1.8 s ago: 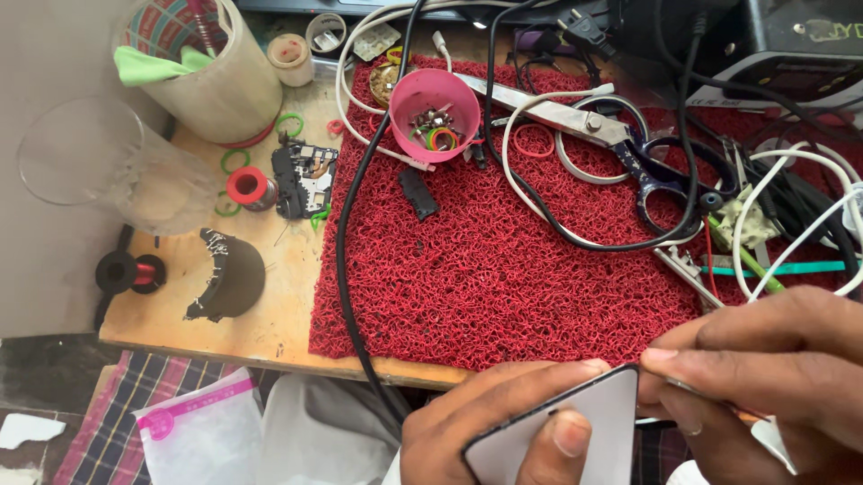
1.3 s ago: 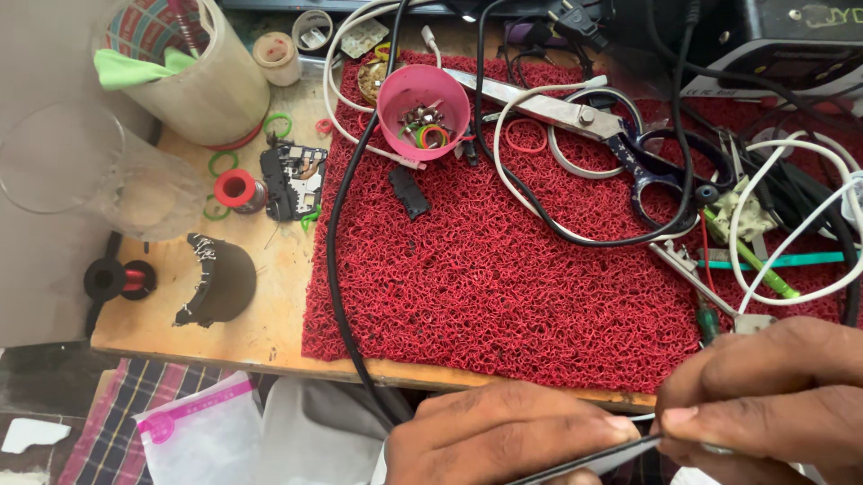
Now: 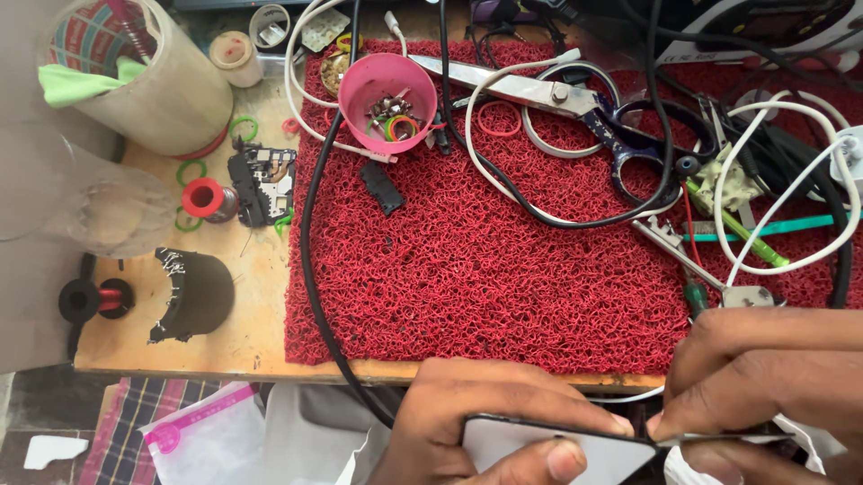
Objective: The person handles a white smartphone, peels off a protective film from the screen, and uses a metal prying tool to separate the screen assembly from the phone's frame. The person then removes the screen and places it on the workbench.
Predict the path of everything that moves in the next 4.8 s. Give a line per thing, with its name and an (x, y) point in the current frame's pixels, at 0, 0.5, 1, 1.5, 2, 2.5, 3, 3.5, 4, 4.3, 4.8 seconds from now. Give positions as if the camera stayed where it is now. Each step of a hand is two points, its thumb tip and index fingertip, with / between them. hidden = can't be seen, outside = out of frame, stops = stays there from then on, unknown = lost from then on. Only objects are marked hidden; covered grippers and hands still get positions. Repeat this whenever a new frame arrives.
smartphone screen panel: (553, 451) (541, 429) (534, 422) (549, 444) (557, 447) (573, 452) (566, 457) (559, 463) (552, 469) (583, 444) hidden
small metal razor blade: (701, 438) (673, 404) (646, 376) (699, 412) (704, 433) (678, 460) hidden hidden hidden hidden hidden
left hand: (578, 460)/(603, 419) (576, 420)/(594, 374) (580, 401)/(579, 344) (574, 441)/(588, 397) (579, 453)/(595, 414) (596, 461)/(609, 424) (603, 480)/(619, 458) outside/(626, 467) (606, 477)/(626, 450) (602, 446)/(609, 405) outside/(615, 466)
right hand: (692, 459)/(669, 423) (648, 407)/(657, 378) (632, 383)/(635, 351) (662, 425)/(655, 394) (674, 446)/(669, 419) (675, 463)/(669, 430) outside/(679, 475) outside outside/(676, 469) (678, 465)/(658, 423) (669, 474)/(650, 436)

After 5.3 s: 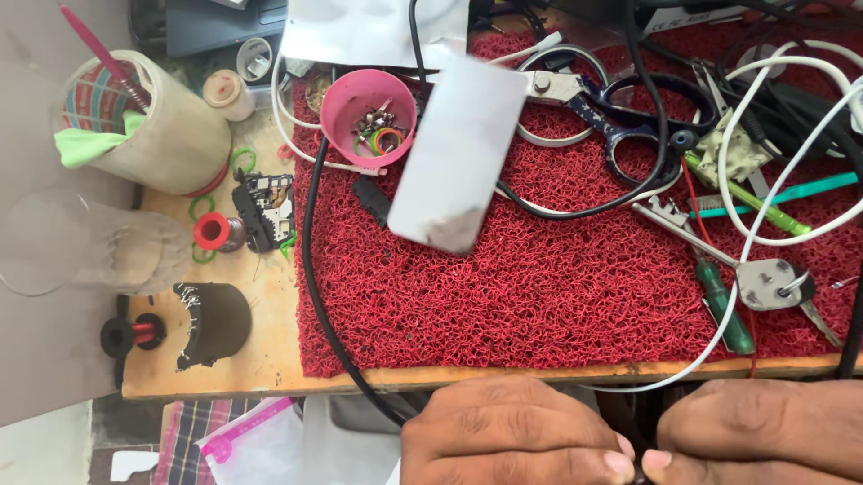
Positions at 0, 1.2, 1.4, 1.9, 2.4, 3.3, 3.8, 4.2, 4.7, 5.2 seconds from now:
smartphone screen panel: hidden (564, 471) (567, 453) (594, 481) (558, 466) (552, 472) (564, 452) (602, 433) (608, 435) (599, 457)
small metal razor blade: hidden (685, 481) (671, 443) (682, 474) (659, 474) hidden hidden (652, 463) (647, 470) (595, 346)
left hand: outside/(608, 458) (597, 477)/(615, 444) (595, 456)/(604, 415) outside/(609, 453) (587, 478)/(607, 445) outside/(614, 471) (575, 462)/(597, 419) (579, 421)/(570, 411) (582, 421)/(588, 442) (564, 457)/(564, 455)
right hand: (673, 482)/(653, 453) outside/(671, 459) (662, 452)/(661, 421) outside/(699, 461) outside/(676, 463) outside outside/(675, 468) (684, 484)/(654, 454) outside/(646, 449) (692, 480)/(700, 459)

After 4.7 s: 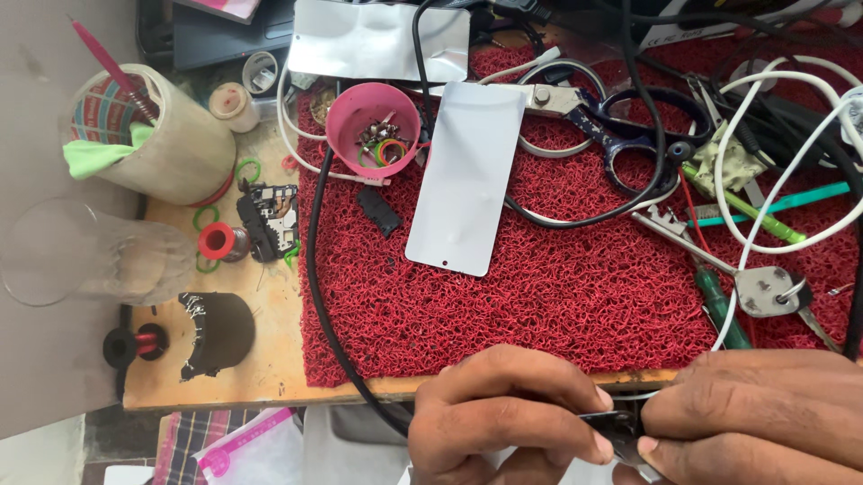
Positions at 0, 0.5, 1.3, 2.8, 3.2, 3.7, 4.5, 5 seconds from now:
smartphone screen panel: (610, 438) (601, 458) (583, 420) (583, 378) (580, 370) (594, 367) (607, 355) (617, 360)
small metal razor blade: (647, 472) (593, 352) (540, 237) stops
silvery screen film: hidden hidden hidden (588, 404) (588, 391) (597, 392) (593, 380) (595, 378)
left hand: (584, 425)/(590, 444) (567, 459)/(567, 457) (569, 421)/(566, 426) (580, 399)/(565, 393) (575, 413)/(573, 393) (591, 402)/(577, 402) (592, 409)/(580, 400) (593, 405)/(586, 407)
right hand: outside/(646, 452) (691, 482)/(699, 461) (635, 425)/(610, 408) (627, 406)/(540, 330) (630, 382)/(538, 343) (645, 374)/(557, 332) (661, 352)/(567, 318) (671, 350)/(573, 320)

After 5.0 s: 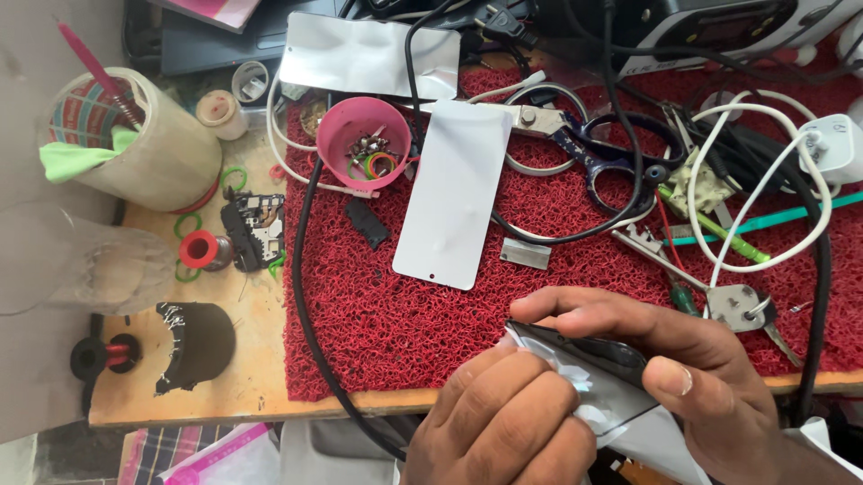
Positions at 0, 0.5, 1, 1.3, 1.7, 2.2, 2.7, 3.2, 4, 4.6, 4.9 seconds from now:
smartphone screen panel: (607, 370) (620, 376) (651, 336) (626, 357) (607, 363) (609, 344) (600, 331) (598, 326) (620, 302) (633, 321) (616, 325)
silvery screen film: (587, 388) (587, 396) (648, 315) (619, 343) (593, 373) (599, 371) (600, 373) (598, 377) (609, 360) (641, 390) (632, 385)
left hand: (585, 415)/(580, 417) (581, 420)/(575, 443) (589, 447)/(589, 451) (573, 378)/(572, 356) (583, 398)/(580, 363) (575, 412)/(577, 385) (583, 421)/(582, 387) (585, 420)/(588, 397) (600, 418)/(606, 394) (625, 436)/(613, 436) (633, 423)/(626, 428)
right hand: (658, 359)/(563, 332) (680, 371)/(577, 340) (728, 228)/(621, 214) (679, 295)/(583, 271) (659, 354)/(561, 307) (658, 331)/(562, 313) (657, 309)/(574, 292) (664, 309)/(579, 289) (710, 263)/(618, 232) (746, 308)/(651, 269) (710, 291)/(608, 267)

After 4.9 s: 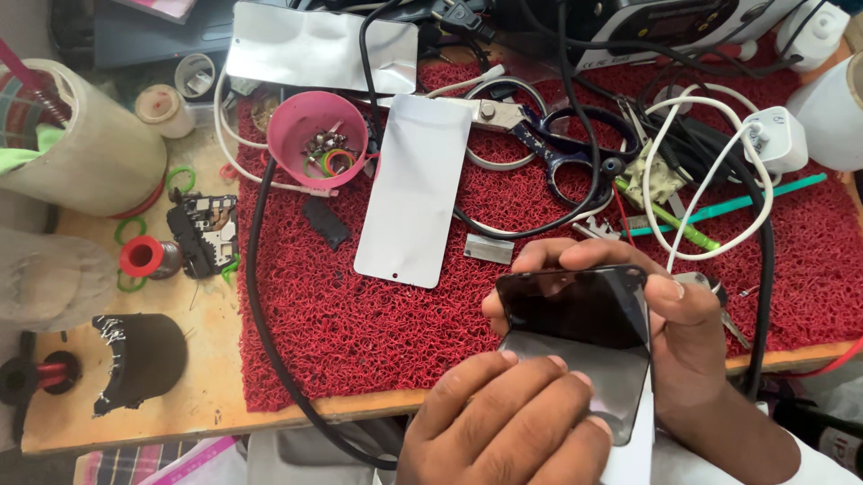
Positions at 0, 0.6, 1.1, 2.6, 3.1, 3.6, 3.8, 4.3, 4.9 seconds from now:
smartphone screen panel: (577, 321) (626, 368) (631, 411) (635, 453) (624, 436) (606, 444) (606, 431) (603, 380) (614, 350)
silvery screen film: (593, 380) (612, 411) (608, 428) hidden (541, 394) (544, 415) (541, 422) (559, 441) (570, 432)
left hand: (596, 418)/(588, 424) (610, 439)/(597, 461) (601, 438)/(601, 456) (520, 456)/(535, 441) (528, 452)/(567, 437) (523, 454)/(563, 448) (531, 451)/(551, 443) (551, 437)/(547, 459) (550, 445)/(551, 443)
right hand: (664, 284)/(568, 264) (731, 384)/(601, 353) (737, 446)/(613, 388) (647, 463)/(621, 403) (622, 441)/(606, 401) (612, 460)/(576, 419) (618, 469)/(580, 382) (668, 354)/(571, 294) (713, 329)/(594, 257)

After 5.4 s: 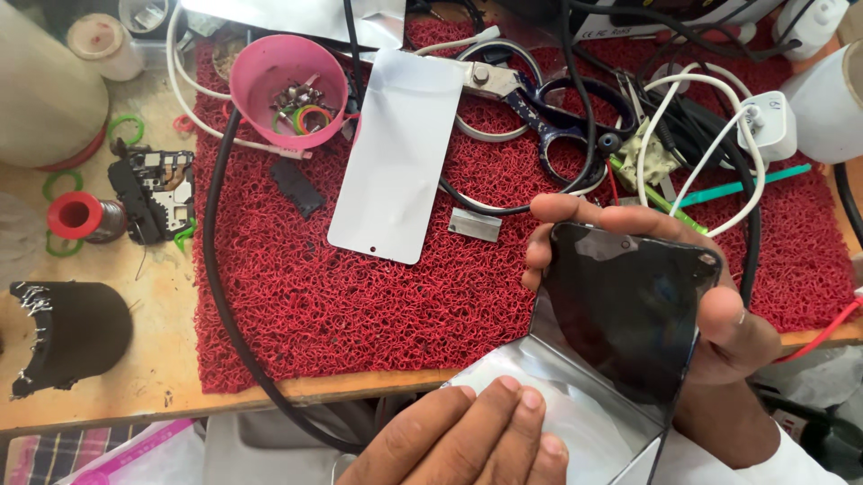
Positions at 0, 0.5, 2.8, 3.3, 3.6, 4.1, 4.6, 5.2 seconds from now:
smartphone screen panel: (620, 323) (625, 320) (711, 297) (645, 281) (598, 327) (473, 286) (481, 281) (555, 248)
silvery screen film: (566, 411) (570, 415) (583, 410) (601, 406) (480, 345) (372, 333) (398, 345) (570, 335)
left hand: (546, 433)/(548, 427) (542, 434)/(545, 433) (531, 450)/(523, 437) (561, 447)/(560, 469) (467, 359)/(438, 348) (410, 293)/(377, 276) (414, 294)/(378, 283) (554, 364)/(557, 348)
right hand: (729, 300)/(602, 217) (742, 294)/(614, 211) outside/(773, 152) (790, 210)/(661, 154) (592, 448)/(580, 246) (466, 372)/(463, 224) (495, 361)/(485, 243) (559, 245)/(538, 166)

